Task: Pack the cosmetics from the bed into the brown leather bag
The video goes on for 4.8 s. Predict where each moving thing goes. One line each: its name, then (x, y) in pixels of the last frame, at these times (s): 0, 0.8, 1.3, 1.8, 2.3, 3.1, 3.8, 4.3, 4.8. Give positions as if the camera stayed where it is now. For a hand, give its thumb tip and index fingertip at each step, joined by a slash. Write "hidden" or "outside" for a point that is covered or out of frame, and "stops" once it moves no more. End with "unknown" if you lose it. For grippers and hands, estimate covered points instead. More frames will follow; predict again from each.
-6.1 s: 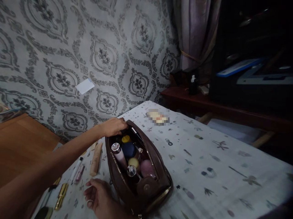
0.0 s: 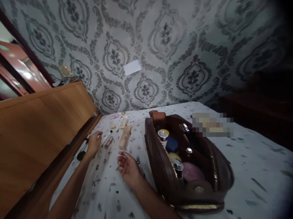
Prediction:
small cream jar with yellow lid: (113, 127) (113, 125) (118, 149) (115, 153) (115, 153) (119, 160) (121, 160) (118, 164) (120, 160)
left hand: (101, 135)/(103, 134) (116, 125)/(115, 123) (118, 153)/(121, 143) (119, 157)/(120, 148) (117, 158)/(120, 147) (122, 166)/(122, 155) (123, 165)/(123, 156) (123, 167)/(117, 163) (123, 165)/(120, 155)
right hand: (121, 151)/(121, 153) (121, 150)/(121, 153) (121, 147)/(118, 150) (118, 150)/(119, 152) (119, 150)/(120, 151) (125, 148)/(122, 157) (126, 151)/(125, 160) (122, 153)/(120, 160) unknown

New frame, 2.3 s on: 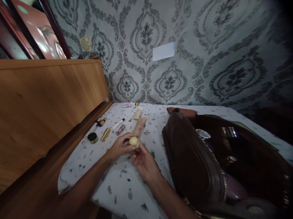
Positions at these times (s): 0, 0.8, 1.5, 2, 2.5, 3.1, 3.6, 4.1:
small cream jar with yellow lid: (134, 142) (139, 150) (141, 151) (137, 154) (141, 150) stops
left hand: (136, 148)/(137, 137) (142, 157)/(143, 145) (141, 156)/(142, 147) (144, 159)/(134, 153) (144, 156)/(139, 146) (142, 156)/(142, 144) (142, 155)/(141, 143) (136, 145)/(133, 152)
right hand: (137, 140)/(138, 141) (146, 139)/(139, 148) (146, 143)/(142, 152) (140, 143)/(136, 151) unknown

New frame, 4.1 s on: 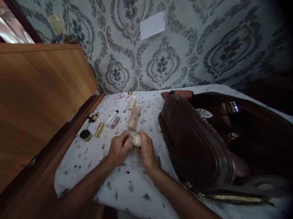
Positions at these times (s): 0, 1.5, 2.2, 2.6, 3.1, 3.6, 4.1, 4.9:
small cream jar with yellow lid: (136, 141) (145, 158) (140, 156) (139, 157) (144, 155) (147, 153) (146, 154) (143, 152)
left hand: (132, 137)/(129, 144) (117, 161)/(131, 154) (132, 170)/(134, 151) (139, 170)/(137, 150) (143, 165)/(144, 144) (148, 167)/(145, 139) (150, 165)/(145, 144) (146, 161)/(146, 147)
right hand: (140, 130)/(137, 139) (148, 134)/(136, 156) (149, 139)/(139, 151) (146, 143)/(138, 155) (150, 138)/(143, 150) (154, 139)/(143, 143) (152, 138)/(144, 147) (143, 135)/(140, 150)

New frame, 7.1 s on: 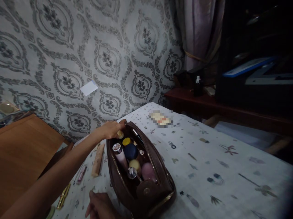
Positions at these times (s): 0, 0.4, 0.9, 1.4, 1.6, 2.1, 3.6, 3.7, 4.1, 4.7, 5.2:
right hand: (91, 189)/(88, 214) (88, 190)/(87, 215) (87, 193)/(87, 215) (87, 194)/(87, 214) (88, 193)/(88, 213) (86, 192)/(87, 211) (83, 192)/(92, 199) (83, 192)/(91, 200) (84, 191)/(91, 197) (84, 188)/(89, 195) (78, 190)/(85, 198)

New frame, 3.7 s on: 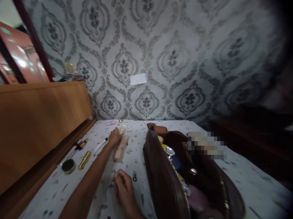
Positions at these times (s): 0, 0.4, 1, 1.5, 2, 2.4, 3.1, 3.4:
green jar with dark lid: (69, 167) (69, 167) (69, 167) (70, 164) (71, 161) (71, 160) (101, 165) (110, 172)
left hand: (121, 135)/(119, 131) (120, 134)/(118, 132) (123, 150)/(125, 149) (81, 152)/(85, 149) (74, 157)/(69, 159) (74, 158)/(69, 158) (97, 169)/(102, 156) (107, 182)/(111, 163)
right hand: (115, 171)/(116, 181) (112, 169)/(115, 178) (118, 168)/(119, 176) (116, 167)/(116, 178) (116, 168)/(116, 178) (116, 168)/(116, 178) (112, 171)/(110, 169) (112, 172)/(111, 166)

